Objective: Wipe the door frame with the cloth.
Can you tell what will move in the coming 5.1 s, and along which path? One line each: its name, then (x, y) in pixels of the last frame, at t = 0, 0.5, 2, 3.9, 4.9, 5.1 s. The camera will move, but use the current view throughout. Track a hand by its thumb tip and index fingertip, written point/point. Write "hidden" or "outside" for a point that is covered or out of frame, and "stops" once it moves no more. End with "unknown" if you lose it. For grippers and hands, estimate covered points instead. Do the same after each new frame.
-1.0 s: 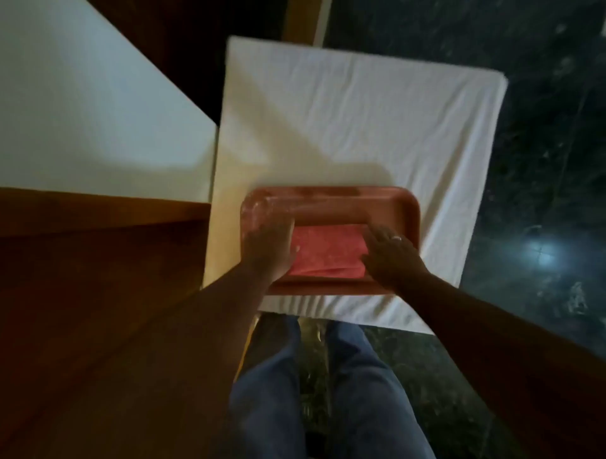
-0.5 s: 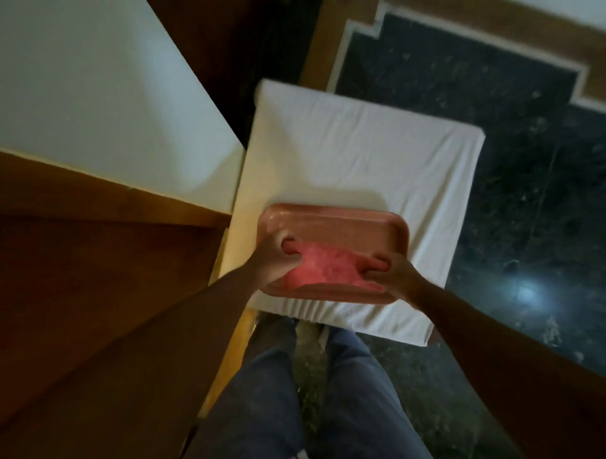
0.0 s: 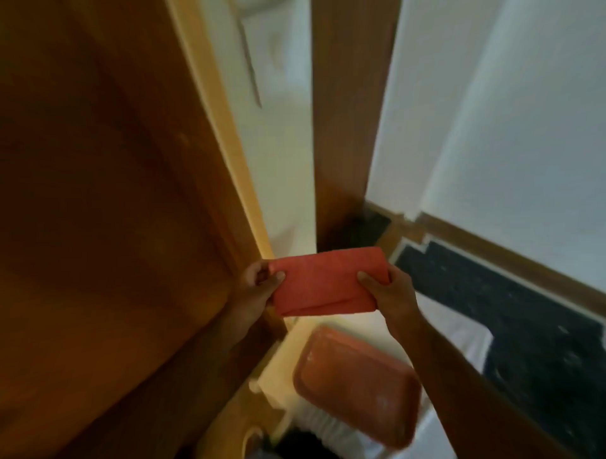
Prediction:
red folded cloth: (328, 281) (152, 169) hidden hidden hidden hidden
left hand: (279, 276)/(279, 269) (82, 180)/(83, 167) unknown
right hand: (356, 273)/(364, 266) (210, 135)/(225, 130) unknown

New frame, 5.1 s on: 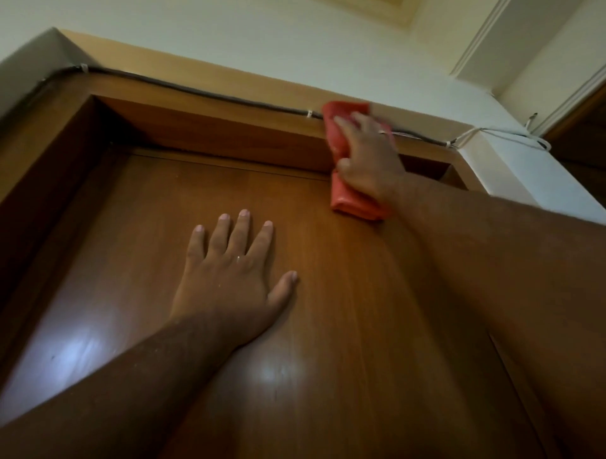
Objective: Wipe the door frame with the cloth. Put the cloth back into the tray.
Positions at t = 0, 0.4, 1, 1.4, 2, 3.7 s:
red folded cloth: (358, 160) (253, 146) (471, 196) outside outside hidden
left hand: (294, 271)/(268, 222) (290, 269)/(254, 215) (342, 313)/(292, 269) outside outside unknown
right hand: (343, 166)/(344, 116) (255, 154)/(228, 106) (452, 202)/(454, 161) outside outside unknown

